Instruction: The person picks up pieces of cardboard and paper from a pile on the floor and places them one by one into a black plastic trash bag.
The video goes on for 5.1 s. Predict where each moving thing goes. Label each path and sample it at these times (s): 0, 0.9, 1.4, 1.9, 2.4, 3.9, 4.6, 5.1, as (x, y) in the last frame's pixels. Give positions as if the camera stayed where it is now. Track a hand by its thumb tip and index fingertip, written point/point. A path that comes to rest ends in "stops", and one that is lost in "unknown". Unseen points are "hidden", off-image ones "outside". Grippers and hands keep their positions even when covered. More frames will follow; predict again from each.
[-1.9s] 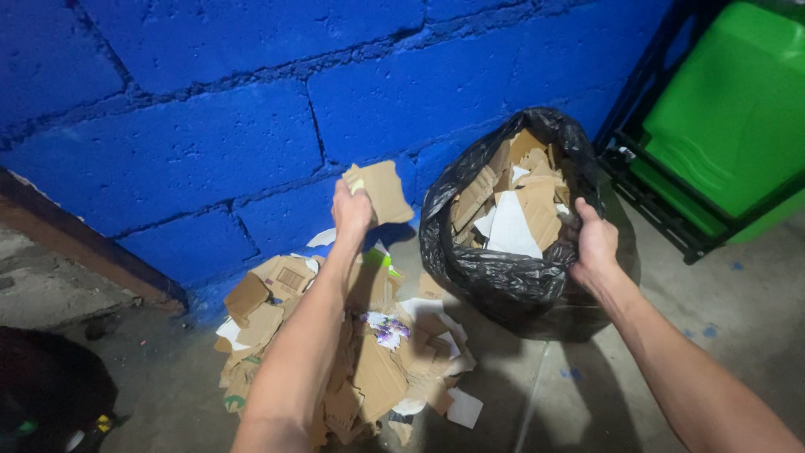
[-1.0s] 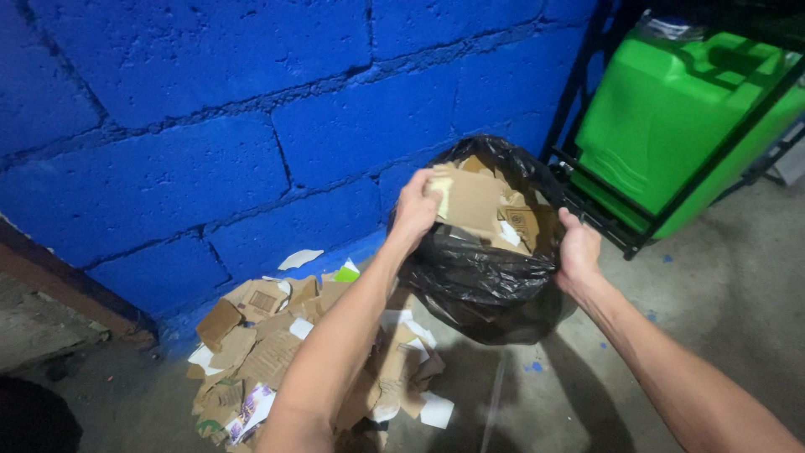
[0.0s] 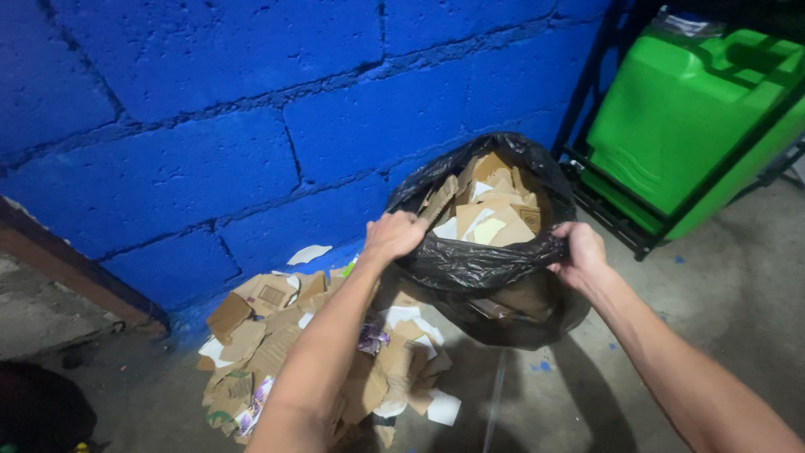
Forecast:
black plastic trash bag: (488, 242) (485, 237) (482, 233) stops
white paper scrap: (308, 254) (308, 254) (308, 254) (308, 254) (308, 254) (318, 248) (343, 281) (342, 266)
left hand: (422, 223)/(419, 224) (319, 253)/(312, 253) (315, 268)/(306, 263) (310, 273)/(302, 261) (305, 273)/(295, 258) (320, 260)/(325, 248) (339, 288)/(334, 271) (338, 287)/(332, 270)
right hand: (560, 231)/(556, 226) (502, 226)/(503, 224) (488, 224)/(494, 224) (485, 222)/(492, 223) (485, 219)/(488, 219) stops

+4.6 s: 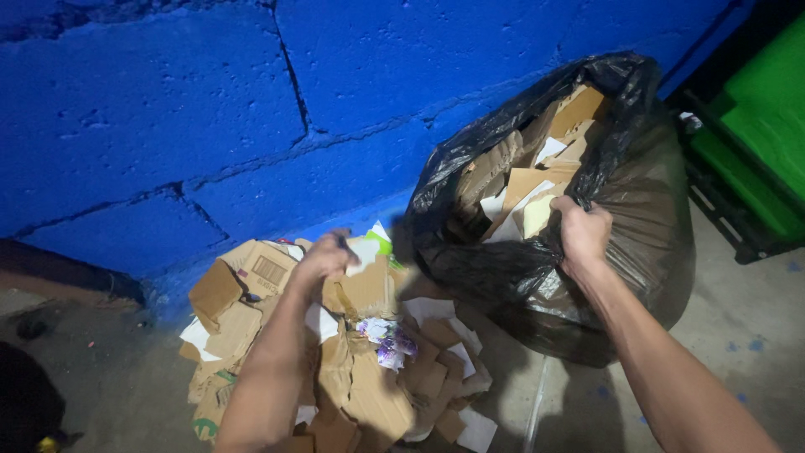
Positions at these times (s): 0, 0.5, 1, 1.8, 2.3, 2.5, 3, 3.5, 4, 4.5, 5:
black plastic trash bag: (556, 214) (553, 213) (560, 224) (582, 246) (581, 247) (571, 243) (567, 239) (556, 230) (548, 222) (548, 219) (546, 215)
white paper scrap: (361, 253) (361, 235) (357, 171) (546, 179) stops
small brown cardboard piece: (366, 287) (368, 271) (384, 199) (582, 232) (558, 241) (549, 245) (528, 253) stops
left hand: (356, 260)/(351, 236) (355, 260)/(349, 236) (358, 198)/(349, 173) (514, 187)/(511, 156) (478, 222)/(488, 220) (433, 197)/(438, 195) (351, 226)/(356, 223) (359, 241)/(359, 239) (362, 256)/(362, 246) (376, 252)/(353, 236) (368, 251)/(343, 237)
right hand: (558, 200)/(562, 199) (567, 202)/(569, 199) (607, 199)/(601, 198) (696, 209)/(684, 203) (676, 211)/(670, 206) (661, 209)/(647, 210) (602, 220)/(601, 219) (549, 240)/(551, 230) (540, 233)/(545, 228) (538, 233)/(541, 229) (536, 234)/(540, 234)

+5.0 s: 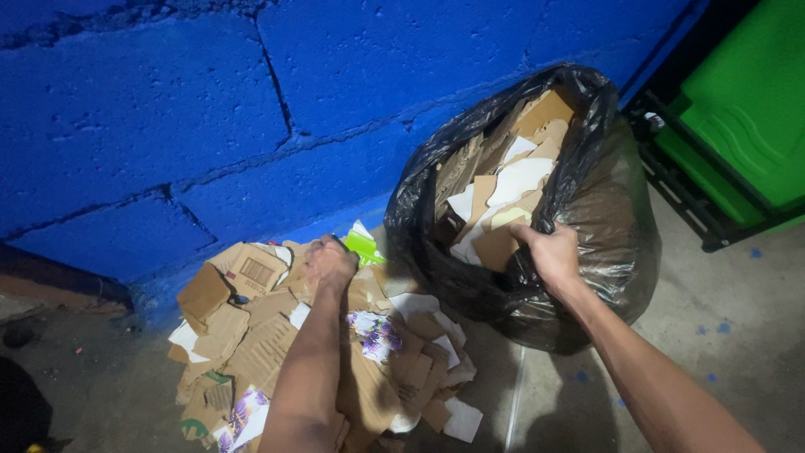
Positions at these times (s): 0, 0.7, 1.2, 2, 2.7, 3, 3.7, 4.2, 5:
black plastic trash bag: (525, 211) (529, 217) (538, 222) (549, 235) (547, 237) (539, 232) (536, 226) (531, 219) (527, 215)
green and white carton scrap: (362, 244) (346, 226) (355, 194) (492, 201) (516, 257) stops
left hand: (353, 253)/(328, 241) (323, 230)/(317, 229) (330, 190)/(325, 194) (456, 189)/(457, 185) (401, 207)/(404, 206) (379, 211)/(383, 211) (349, 221)/(351, 221) (331, 234)/(334, 234) (338, 278)/(341, 263)
right hand: (516, 230)/(520, 230) (533, 215)/(529, 222) (558, 204)/(543, 211) (607, 197)/(592, 205) (586, 216)/(582, 210) (563, 235)/(563, 218) (552, 226)/(554, 216) (532, 230)/(538, 217) (524, 230)/(530, 219)

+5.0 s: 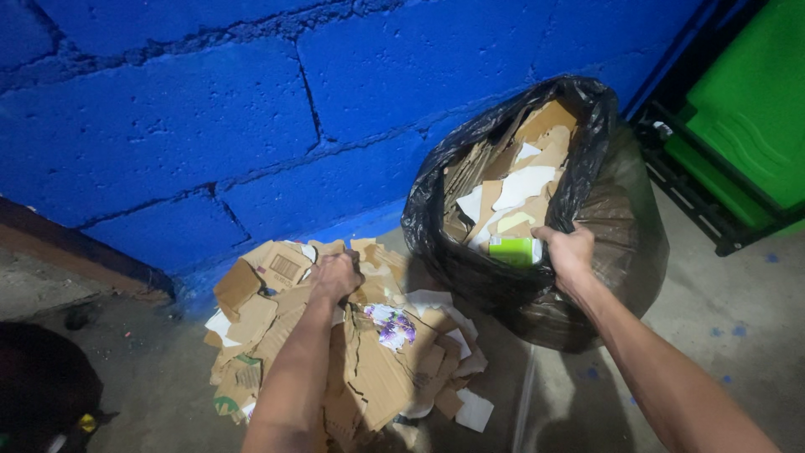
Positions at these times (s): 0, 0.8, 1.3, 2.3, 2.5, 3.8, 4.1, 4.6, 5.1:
black plastic trash bag: (537, 216) (543, 221) (547, 228) (555, 233) (553, 234) (542, 223) (540, 219) (536, 216) (533, 213)
notched tan cardboard piece: (366, 260) (358, 232) (392, 176) (537, 191) stops
left hand: (355, 278)/(357, 263) (339, 233)/(333, 224) (365, 186)/(361, 177) (523, 235)/(491, 238) (497, 219)/(470, 231) (375, 220)/(370, 224) (363, 238)/(361, 239) (386, 260)/(363, 243) (397, 279)/(373, 245)
right hand: (535, 231)/(541, 220) (547, 225)/(550, 219) (581, 210)/(576, 210) (634, 203)/(613, 206) (631, 201)/(612, 203) (545, 228)/(541, 226) stops

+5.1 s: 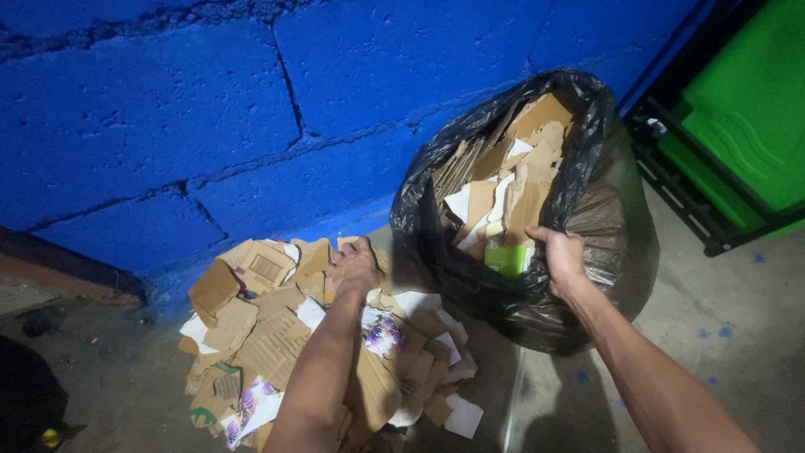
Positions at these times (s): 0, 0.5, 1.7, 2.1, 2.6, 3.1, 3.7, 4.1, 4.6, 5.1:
black plastic trash bag: (526, 214) (526, 213) (527, 213) (525, 214) (530, 217) (540, 225) (541, 233) (541, 240) stops
ragged brown cardboard scrap: (374, 263) (374, 263) (381, 252) (370, 234) (356, 201) (417, 167) (530, 228) (487, 232) stops
left hand: (385, 279)/(361, 244) (379, 273)/(346, 240) (382, 273)/(363, 228) (366, 243)/(349, 217) (351, 214)/(337, 198) (403, 183)/(395, 162) (498, 245)/(496, 207) (459, 246)/(459, 234) (391, 229)/(390, 224) (336, 252)/(337, 248)
right hand: (532, 229)/(531, 231) (531, 229)/(530, 231) (533, 230)/(531, 231) (531, 229)/(529, 230) (535, 226)/(534, 230) (573, 211)/(562, 214) (613, 206)/(598, 213) (617, 204)/(601, 211) (601, 207)/(588, 206) (585, 210)/(579, 206)

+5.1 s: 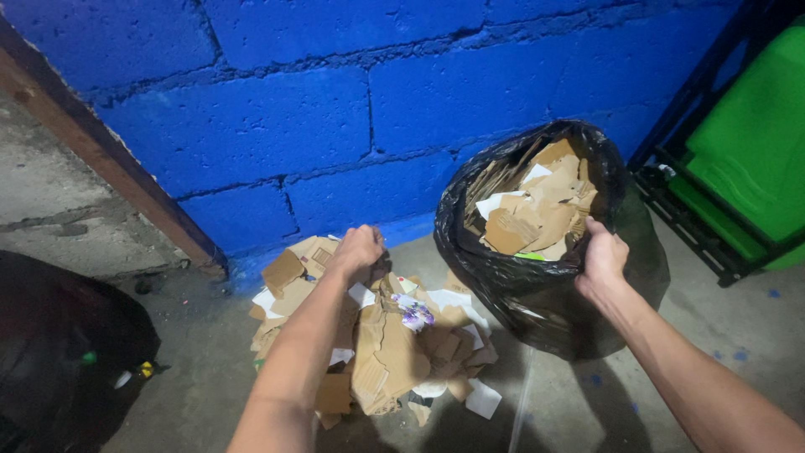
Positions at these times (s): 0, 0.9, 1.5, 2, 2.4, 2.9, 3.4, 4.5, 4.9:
ribbed corrugated cardboard piece: (326, 312) (326, 312) (339, 306) (387, 247) (453, 181) (527, 225) stops
left hand: (379, 247)/(379, 245) (345, 314)/(334, 287) (340, 293)/(340, 283) (368, 231)/(366, 226) (419, 187)/(418, 180) (500, 205)/(485, 185) (476, 210)/(462, 220) (343, 236)/(338, 238) (327, 253)/(318, 251)
right hand: (589, 218)/(585, 217) (569, 223)/(565, 224) (565, 223)/(563, 224) (570, 223)/(566, 222) (577, 221)/(571, 220) (594, 219)/(585, 222) (597, 218)/(585, 219) (555, 223)/(557, 219) (536, 230)/(537, 227)

